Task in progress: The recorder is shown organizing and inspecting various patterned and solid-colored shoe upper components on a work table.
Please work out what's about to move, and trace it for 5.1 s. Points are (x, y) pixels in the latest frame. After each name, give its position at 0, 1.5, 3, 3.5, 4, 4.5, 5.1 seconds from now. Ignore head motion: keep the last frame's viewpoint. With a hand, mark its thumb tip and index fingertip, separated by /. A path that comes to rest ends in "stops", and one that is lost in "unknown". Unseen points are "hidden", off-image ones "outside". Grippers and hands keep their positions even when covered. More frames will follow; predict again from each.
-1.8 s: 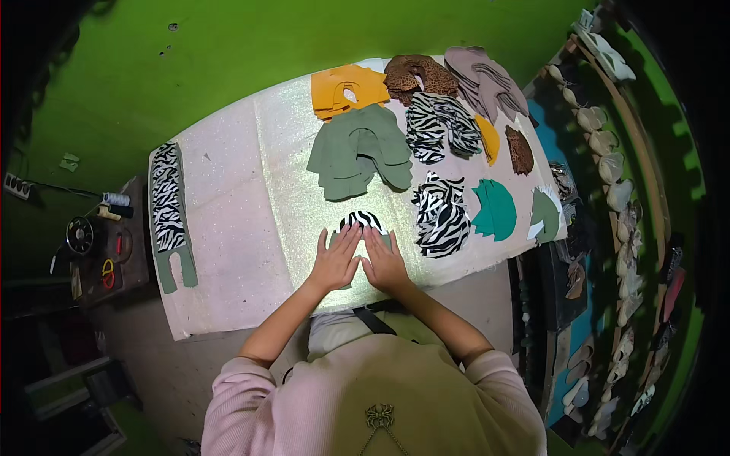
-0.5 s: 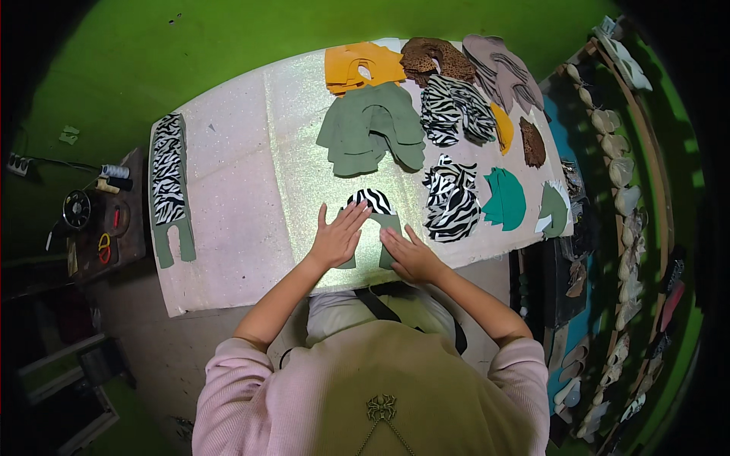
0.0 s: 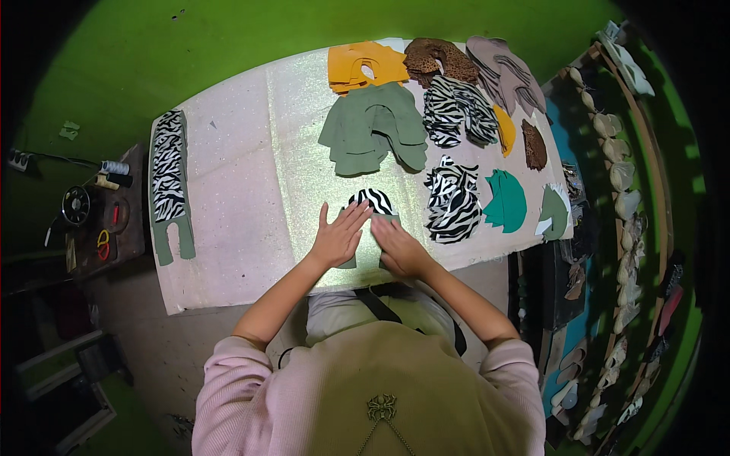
green shoe upper with zebra toe cap: (374, 210) (374, 210) (367, 210) (310, 208) (218, 225) (172, 247) (176, 228)
left hand: (358, 232)/(368, 208) (337, 276)/(355, 238) (343, 210)/(339, 205) (300, 211)/(298, 208) (227, 226)/(225, 220) (183, 244)/(181, 242) (179, 228)/(179, 224)

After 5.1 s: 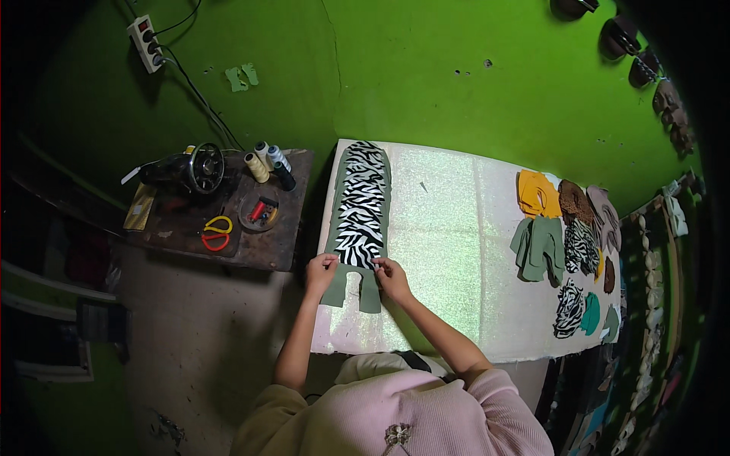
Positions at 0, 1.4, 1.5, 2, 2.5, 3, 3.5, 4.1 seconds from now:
left hand: (335, 261)/(335, 257) (347, 287)/(351, 256) (366, 292)/(366, 260) (439, 300)/(447, 273) (508, 292)/(512, 271) (526, 267)/(527, 252) (523, 265)/(523, 252) (526, 254)/(529, 248)
right hand: (377, 267)/(372, 260) (373, 300)/(373, 260) (381, 299)/(382, 265) (455, 302)/(467, 280) (524, 296)/(531, 282) (548, 270)/(550, 258) (544, 267)/(545, 258) (556, 254)/(558, 251)

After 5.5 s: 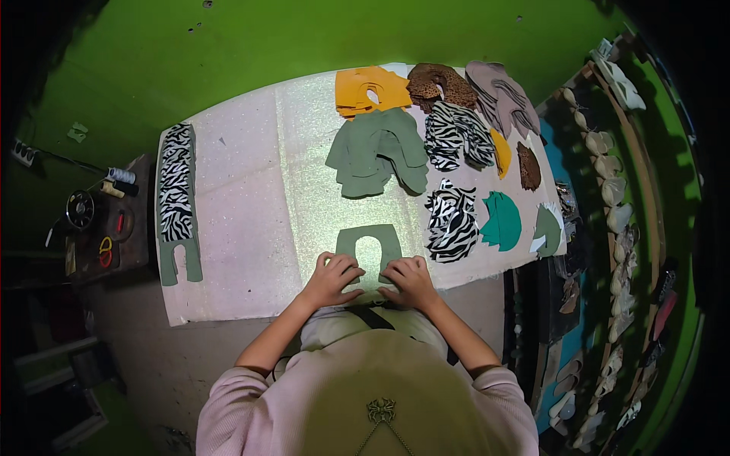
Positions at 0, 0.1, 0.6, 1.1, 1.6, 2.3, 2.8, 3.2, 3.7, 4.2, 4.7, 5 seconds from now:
zebra-print toe cap piece: hidden hidden (445, 248) (454, 249) (456, 247) (447, 238) (393, 230) (363, 224) stops
left hand: (357, 283)/(362, 272) (365, 277)/(370, 267) (426, 252)/(440, 242) (436, 249)/(458, 231) (434, 247)/(461, 226) (434, 237)/(439, 229) (376, 236)/(374, 231) (344, 231)/(344, 227) (345, 227)/(344, 222) (345, 227)/(343, 225) (344, 228)/(347, 224) (344, 231)/(349, 227)
right hand: (387, 282)/(386, 274) (391, 275)/(391, 268) (446, 256)/(449, 248) (453, 257)/(461, 246) (450, 253)/(461, 242) (439, 250)/(447, 237) (411, 234)/(409, 229) (383, 224)/(379, 217) stops

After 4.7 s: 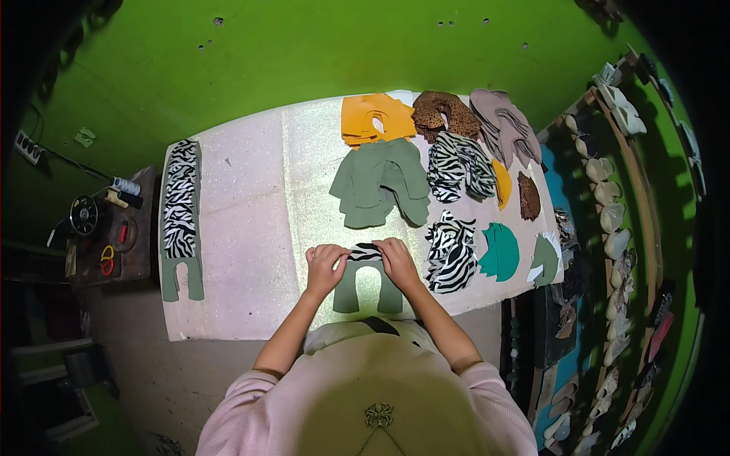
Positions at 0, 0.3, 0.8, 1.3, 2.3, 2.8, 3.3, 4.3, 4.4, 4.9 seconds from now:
left hand: (345, 257)/(348, 253) (345, 260)/(350, 255) (346, 262)/(351, 261) (347, 266)/(350, 261) (343, 267)/(350, 260) (341, 273)/(350, 260) (333, 278)/(337, 262) (344, 280)/(354, 262) (344, 278)/(355, 262) (356, 276)/(360, 255)
right hand: (382, 252)/(376, 242) (382, 253)/(377, 242) (381, 253)/(374, 242) (380, 254)/(374, 243) (392, 269)/(391, 259) (363, 274)/(362, 256) (369, 271)/(367, 259) (373, 269)/(370, 254) (372, 270)/(368, 256) (382, 290)/(380, 264)

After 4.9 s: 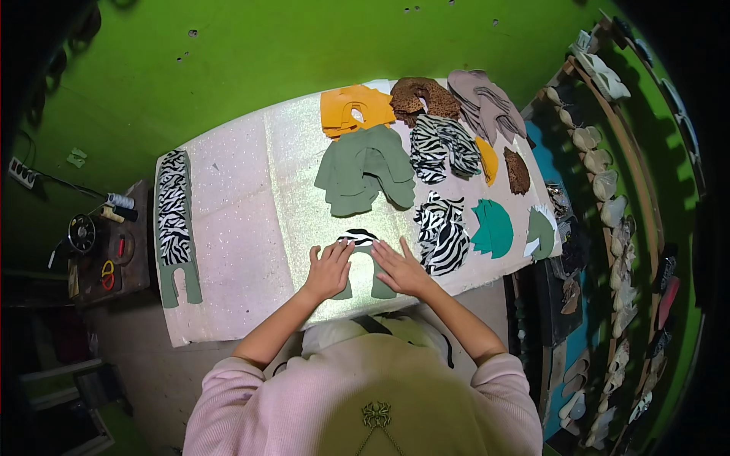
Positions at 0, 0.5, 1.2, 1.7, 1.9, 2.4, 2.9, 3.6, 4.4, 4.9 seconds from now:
green U-shaped shoe upper: (360, 250) (360, 250) (360, 250) (360, 250) (360, 250) (360, 253) (334, 252) (165, 308) (142, 284) (140, 280)
zebra-print toe cap piece: (358, 237) (358, 237) (358, 237) (358, 237) (352, 240) (358, 238) (341, 237) (199, 280) (171, 264) (168, 263)
left hand: (349, 265)/(351, 244) (347, 262)/(352, 241) (341, 280)/(348, 250) (330, 303)/(340, 281) (333, 266)/(331, 246) (340, 246)/(330, 241) (329, 247)/(327, 242) (212, 282)/(210, 277) (184, 267)/(181, 263) (183, 267)/(179, 265)
right hand: (377, 276)/(372, 250) (384, 307)/(370, 282) (353, 262)/(352, 235) (353, 259)/(350, 236) (370, 254)/(361, 239) (378, 246)/(380, 229) (369, 240)/(367, 230) (240, 268)/(235, 255) (205, 262)/(200, 252) (202, 267)/(198, 254)

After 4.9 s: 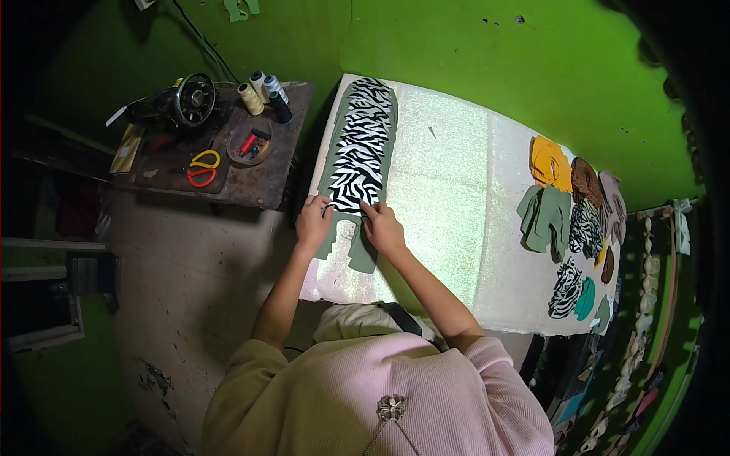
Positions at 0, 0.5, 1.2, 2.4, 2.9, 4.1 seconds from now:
left hand: (331, 207)/(327, 202) (340, 215)/(333, 200) (336, 208)/(324, 196) (335, 209)/(321, 198) (333, 205)/(323, 200) (344, 219)/(336, 211)
right hand: (364, 220)/(363, 204) (363, 217)/(363, 203) (368, 217)/(380, 208) (367, 217)/(381, 215) (369, 216)/(381, 215) (378, 232)/(385, 222)

